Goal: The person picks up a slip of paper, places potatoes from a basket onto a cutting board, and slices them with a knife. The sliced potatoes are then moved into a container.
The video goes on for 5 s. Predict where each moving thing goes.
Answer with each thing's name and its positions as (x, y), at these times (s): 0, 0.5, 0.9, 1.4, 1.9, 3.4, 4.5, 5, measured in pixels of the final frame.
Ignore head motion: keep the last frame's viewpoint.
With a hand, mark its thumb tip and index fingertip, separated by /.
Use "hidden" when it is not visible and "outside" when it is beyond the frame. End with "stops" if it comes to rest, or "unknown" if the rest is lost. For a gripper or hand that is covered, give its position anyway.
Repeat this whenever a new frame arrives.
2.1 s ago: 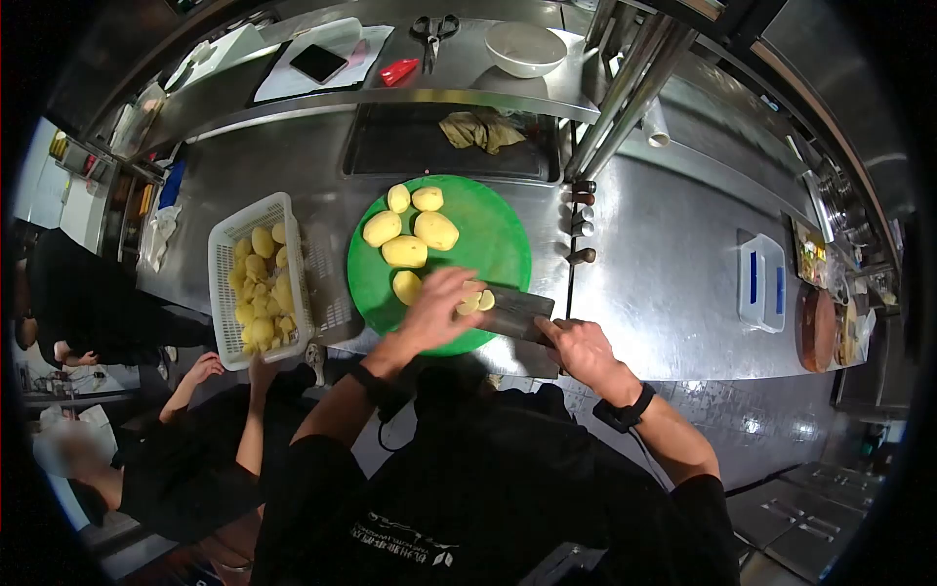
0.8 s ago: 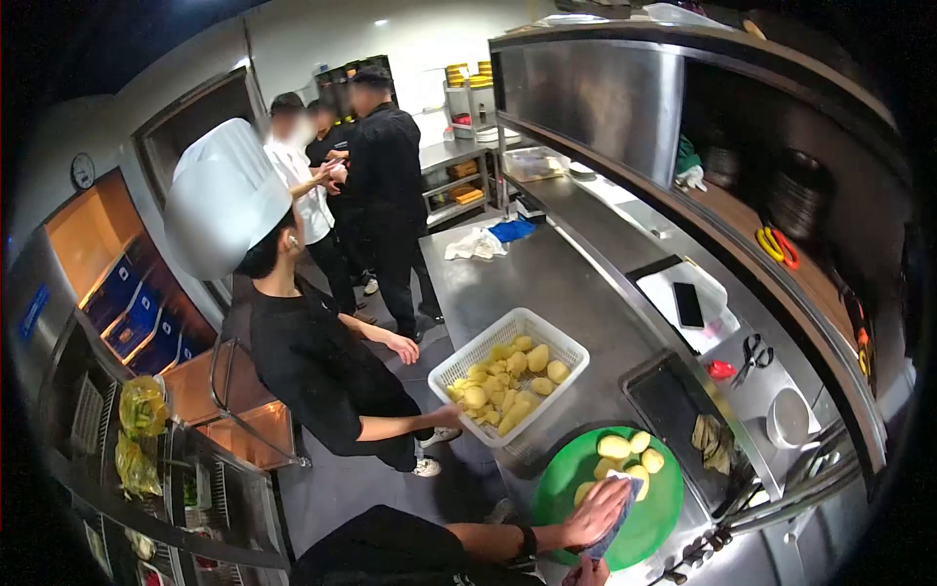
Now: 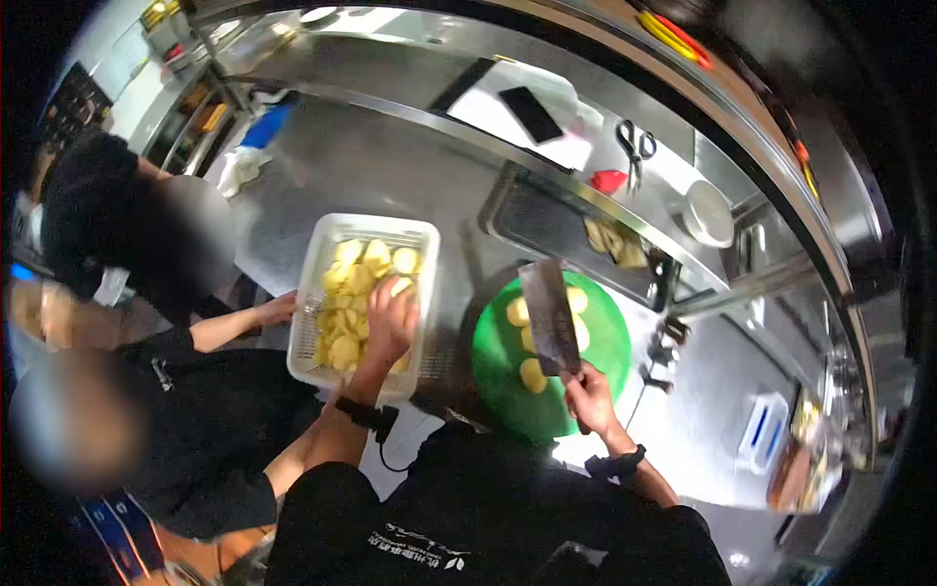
steel cleaver: (550, 319) (596, 412) (601, 400) (589, 415) (579, 412) (584, 409) (601, 416) (589, 410)
peeled potato: (533, 375) (543, 378) (558, 393) (559, 392) (558, 391) (587, 399) (566, 394) (567, 397)
left hand: (416, 306)/(409, 289) (550, 400)/(556, 368) (566, 412)/(563, 385) (560, 407)/(560, 397) (558, 406)/(558, 397) (522, 372)/(517, 356) (562, 405)/(569, 388) (559, 408)/(574, 395)
right hand: (563, 374)/(565, 380) (600, 454)/(604, 452) (614, 443)/(619, 435) (610, 452)/(612, 434) (602, 453)/(605, 438) (611, 450)/(610, 431) (599, 457)/(604, 456) (594, 454)/(602, 454)

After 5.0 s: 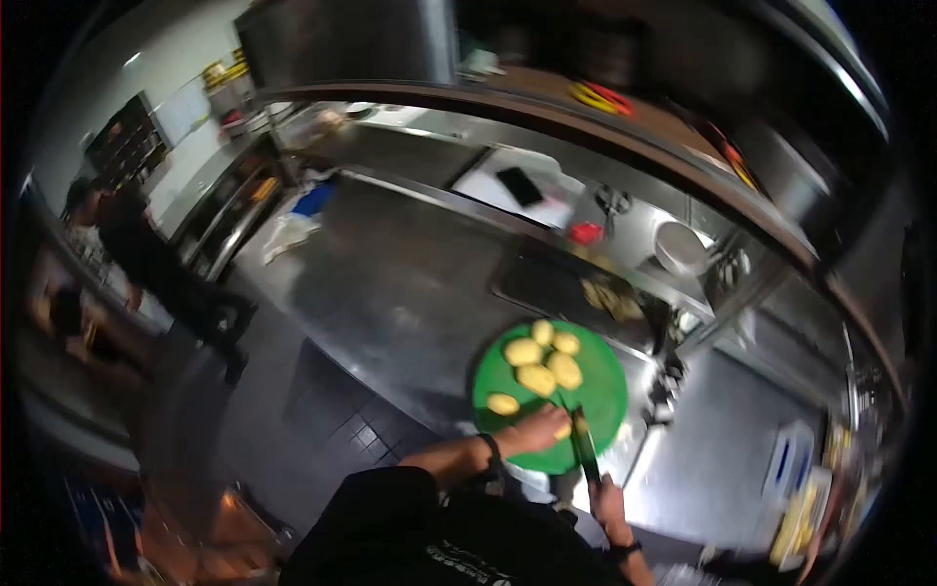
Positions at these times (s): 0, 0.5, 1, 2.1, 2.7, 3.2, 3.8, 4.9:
steel cleaver: (583, 441) (587, 441) (580, 449) (583, 445) (582, 445) (566, 434) (567, 443) (561, 441)
peeled potato: (561, 428) (540, 437) stops
peeled potato half: (502, 403) (499, 404) (532, 410) (540, 418) (540, 418) (543, 415) (519, 400) (519, 400)
left hand: (552, 436)/(566, 424) (527, 427)/(529, 418) (537, 414)/(534, 412) (540, 396)/(553, 373) (544, 392)/(557, 374) (539, 426)/(543, 421) (549, 441)/(551, 441) (547, 445)/(551, 443)
right hand: (590, 484)/(599, 485) (585, 475)/(594, 464) (585, 485)/(591, 487) (585, 486)/(592, 482) (582, 487)/(590, 482) (574, 478)/(578, 469) (576, 487)/(580, 480) (569, 484)/(574, 479)

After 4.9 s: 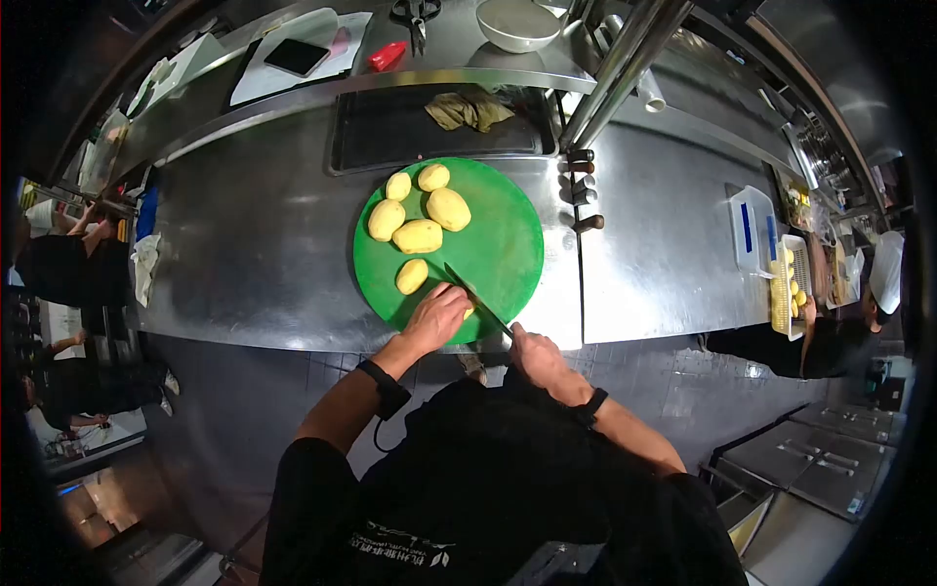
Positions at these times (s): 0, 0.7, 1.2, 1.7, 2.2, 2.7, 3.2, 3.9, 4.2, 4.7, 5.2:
steel cleaver: (479, 300) (488, 290) (489, 288) (479, 284) (480, 284) (477, 284) (477, 279) (535, 276) (565, 275) (527, 294) (493, 303)
bunch of potato slices: hidden (482, 278) (482, 278) (482, 278) (482, 278) (482, 278) (482, 278) (491, 264) (495, 260) (503, 252) (501, 251)
left hand: (464, 314)/(468, 309) (470, 305)/(471, 294) (470, 302)/(472, 298) (468, 304)/(472, 298) (467, 305)/(468, 300) (466, 305)/(468, 299) (466, 302)/(466, 298) (530, 321)/(540, 274) (525, 297)/(530, 251) (458, 287)/(453, 262) (461, 316)/(451, 296)
right hand: (514, 345)/(517, 337) (524, 337)/(525, 322) (529, 335)/(531, 324) (517, 333)/(519, 320) (518, 332)/(520, 318) (515, 333)/(517, 319) (512, 325)/(516, 314) (546, 306)/(546, 294) (592, 306)/(590, 293) (564, 343)/(567, 332) (533, 347)/(537, 338)

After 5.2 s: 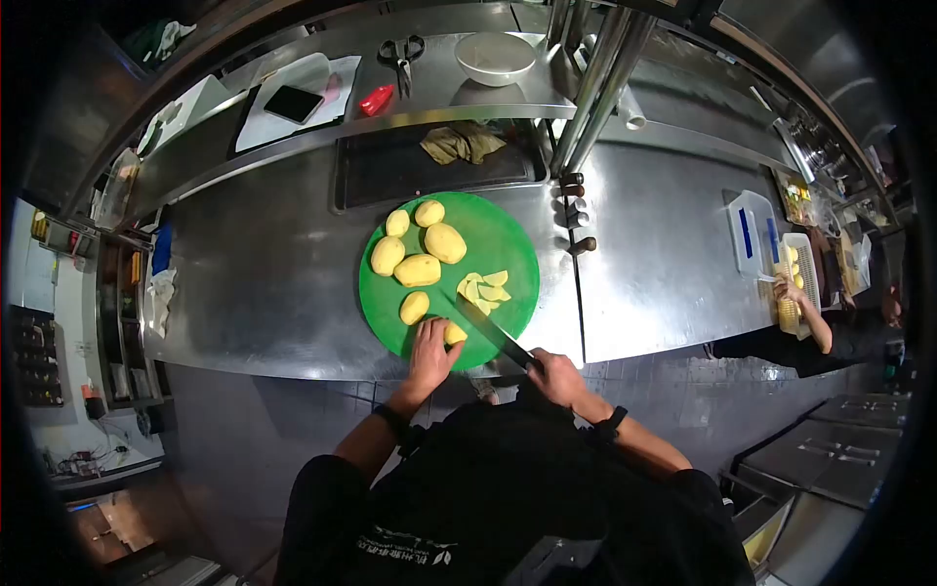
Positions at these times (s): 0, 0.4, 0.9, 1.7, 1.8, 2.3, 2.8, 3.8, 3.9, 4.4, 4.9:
steel cleaver: (490, 330) (494, 318) (491, 318) (486, 318) (487, 318) (482, 321) (484, 322) (487, 332) (486, 333) (494, 315) (525, 320)
peeled potato: (452, 334) (469, 315) (473, 315) (467, 317) (469, 317) (464, 317) (463, 318) (459, 320) (458, 320) hidden hidden
left hand: (461, 344)/(450, 325) (471, 325)/(465, 315) (469, 325)/(467, 323) (468, 324)/(468, 321) (468, 325)/(467, 321) (466, 326)/(468, 322) (463, 328)/(464, 324) (461, 329)/(463, 324) (461, 329)/(462, 325) (428, 322)/(427, 318) (506, 341)/(500, 294)
right hand: (530, 370)/(534, 361) (531, 360)/(532, 351) (531, 368)/(533, 359) (524, 363)/(527, 356) (525, 366)/(527, 358) (519, 366)/(522, 357) (524, 368)/(526, 361) (526, 377)/(531, 371) (523, 378)/(527, 372) (542, 363)/(543, 344) (571, 348)/(560, 328)

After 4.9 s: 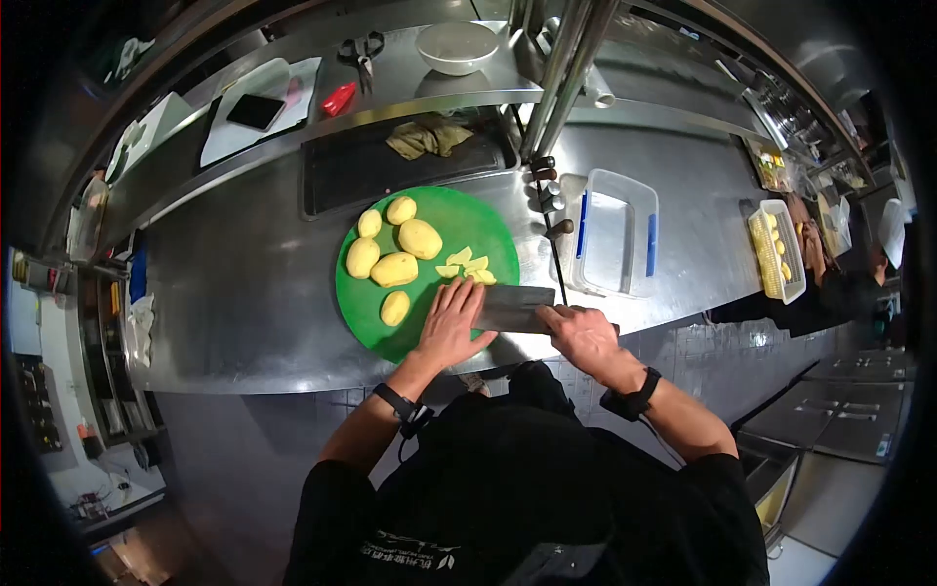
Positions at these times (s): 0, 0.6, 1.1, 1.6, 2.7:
steel cleaver: (509, 309) (546, 287) (520, 276) (493, 297) (659, 243)
bunch of potato slices: (467, 268) (467, 268) (479, 268) (471, 267) (627, 221)
left hand: (491, 332)/(481, 285) (460, 304)/(458, 286) (493, 282)/(478, 245) (493, 265)/(475, 241) (573, 212)/(566, 209)
right hand: (559, 332)/(546, 314) (580, 337)/(581, 322) (536, 311)/(537, 325) (505, 330)/(502, 339) (667, 288)/(666, 294)

